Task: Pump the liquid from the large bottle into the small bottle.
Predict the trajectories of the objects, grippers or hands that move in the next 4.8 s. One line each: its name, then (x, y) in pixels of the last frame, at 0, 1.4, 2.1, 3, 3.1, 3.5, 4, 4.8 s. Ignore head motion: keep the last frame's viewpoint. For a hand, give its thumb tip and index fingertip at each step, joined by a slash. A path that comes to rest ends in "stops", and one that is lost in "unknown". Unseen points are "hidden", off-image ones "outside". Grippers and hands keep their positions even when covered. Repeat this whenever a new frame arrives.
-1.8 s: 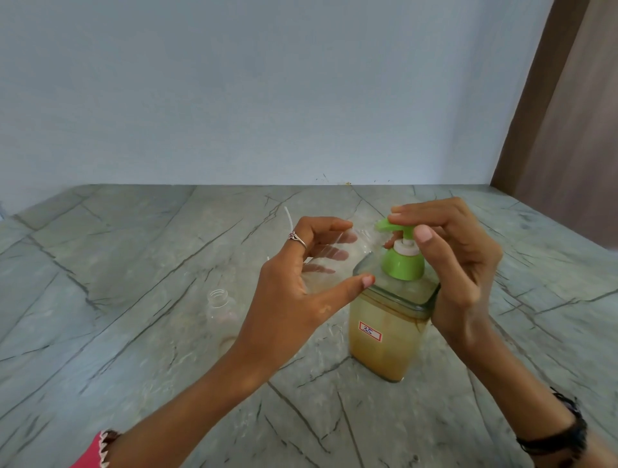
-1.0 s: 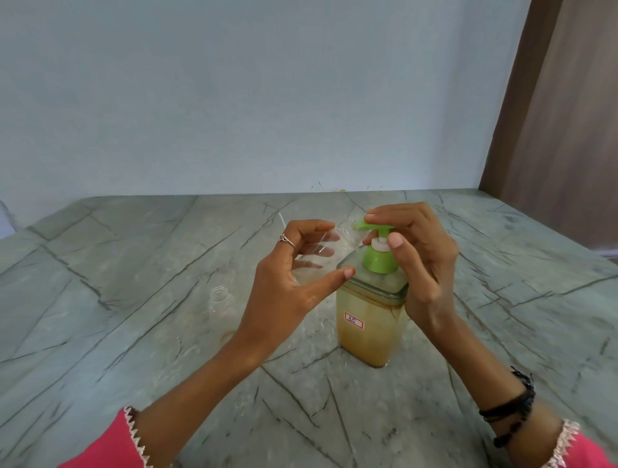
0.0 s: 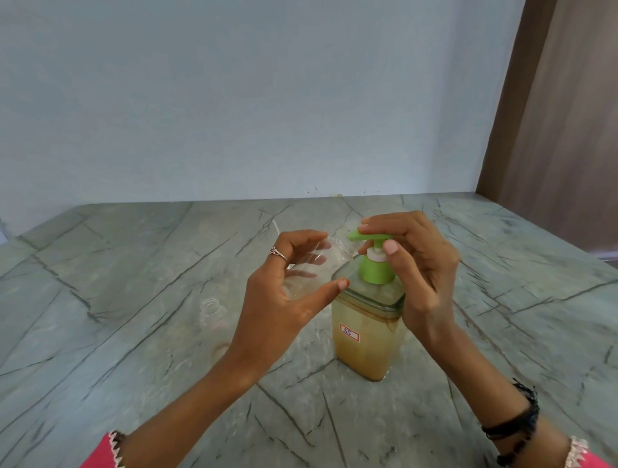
right hand: (389, 234)/(362, 228) (385, 221)/(364, 232) (360, 251)/(362, 218) (361, 247)/(363, 222) (359, 258)/(361, 218) (353, 265)/(363, 225) (361, 260)/(363, 223) (359, 257)/(362, 232)

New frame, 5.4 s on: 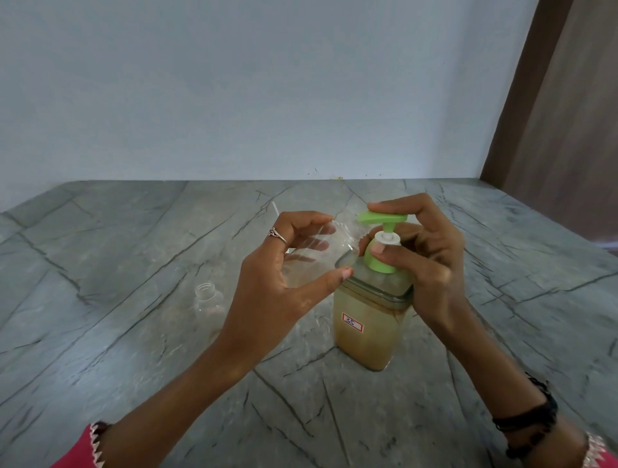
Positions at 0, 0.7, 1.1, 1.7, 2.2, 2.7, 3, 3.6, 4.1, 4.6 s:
right hand: (368, 241)/(372, 208) (372, 235)/(374, 203) (370, 238)/(375, 220) (374, 234)/(369, 201) (373, 236)/(370, 204) (374, 234)/(377, 217) (371, 238)/(372, 200) (367, 242)/(371, 214) (367, 238)/(364, 207) (368, 236)/(375, 201)

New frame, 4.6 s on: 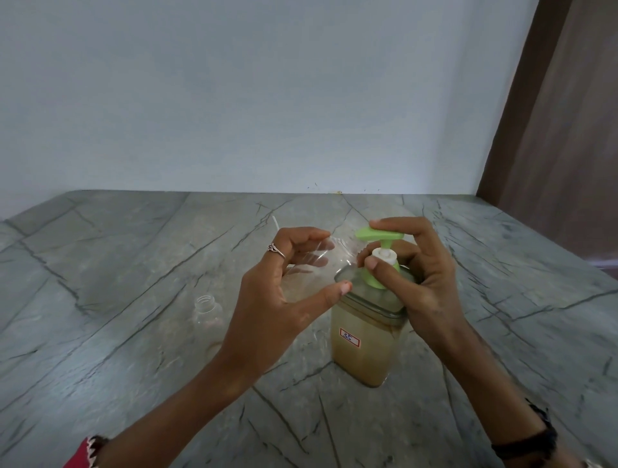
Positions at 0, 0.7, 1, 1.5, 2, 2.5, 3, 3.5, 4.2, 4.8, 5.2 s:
right hand: (365, 253)/(373, 219) (365, 253)/(372, 227) (363, 254)/(373, 225) (362, 254)/(374, 236) (366, 250)/(373, 225) (362, 254)/(379, 244) (364, 251)/(375, 216) (365, 253)/(383, 235) (391, 232)/(360, 220) (377, 217)/(346, 259) (374, 225)/(351, 234)

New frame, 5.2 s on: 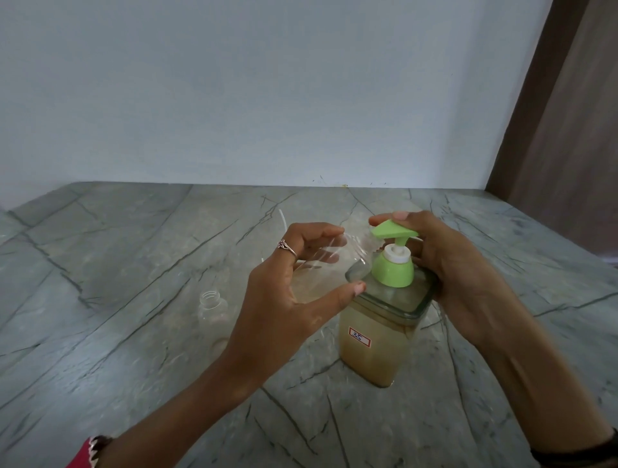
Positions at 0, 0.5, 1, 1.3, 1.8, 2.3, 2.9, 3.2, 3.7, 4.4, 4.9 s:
right hand: (388, 220)/(363, 229) (396, 226)/(370, 241) (387, 214)/(369, 244) (386, 217)/(373, 239) (400, 210)/(386, 226) (412, 232)/(384, 211) (417, 215)/(393, 234) (400, 243)/(386, 216) (353, 319)/(383, 213) (357, 298)/(386, 217) (355, 296)/(386, 207)

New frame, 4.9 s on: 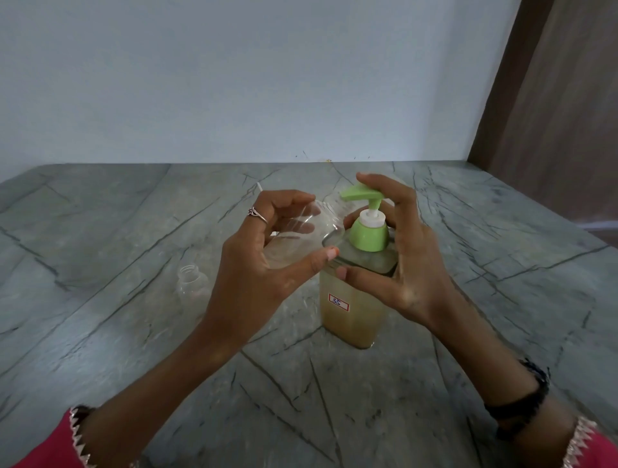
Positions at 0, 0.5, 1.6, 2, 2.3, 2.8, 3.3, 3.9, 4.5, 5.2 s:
right hand: (331, 262)/(360, 171) (334, 259)/(362, 185) (331, 256)/(361, 185) (329, 256)/(361, 180) (333, 255)/(361, 190) (329, 283)/(359, 170) (331, 267)/(361, 190) (368, 214)/(356, 171) (380, 196)/(367, 176) (374, 200)/(363, 190)

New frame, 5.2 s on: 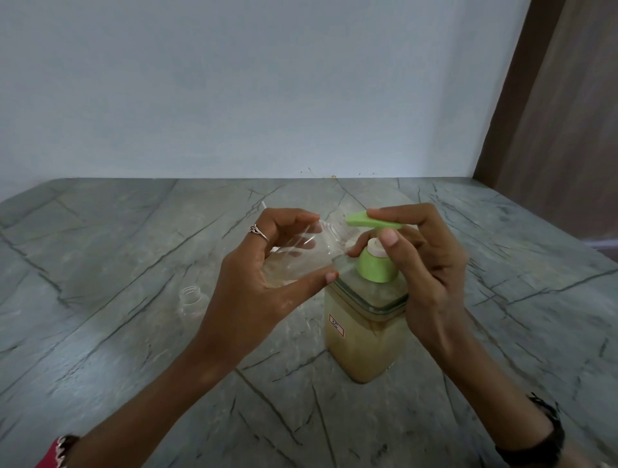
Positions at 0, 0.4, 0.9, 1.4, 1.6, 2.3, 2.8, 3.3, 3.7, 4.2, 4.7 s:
right hand: (380, 225)/(368, 214) (384, 232)/(369, 213) (381, 225)/(372, 222) (383, 233)/(364, 211) (375, 226)/(368, 216) (379, 233)/(368, 209) (379, 223)/(372, 226) (371, 227)/(367, 216) (376, 221)/(369, 222) (372, 224)/(363, 212) (380, 224)/(367, 213)

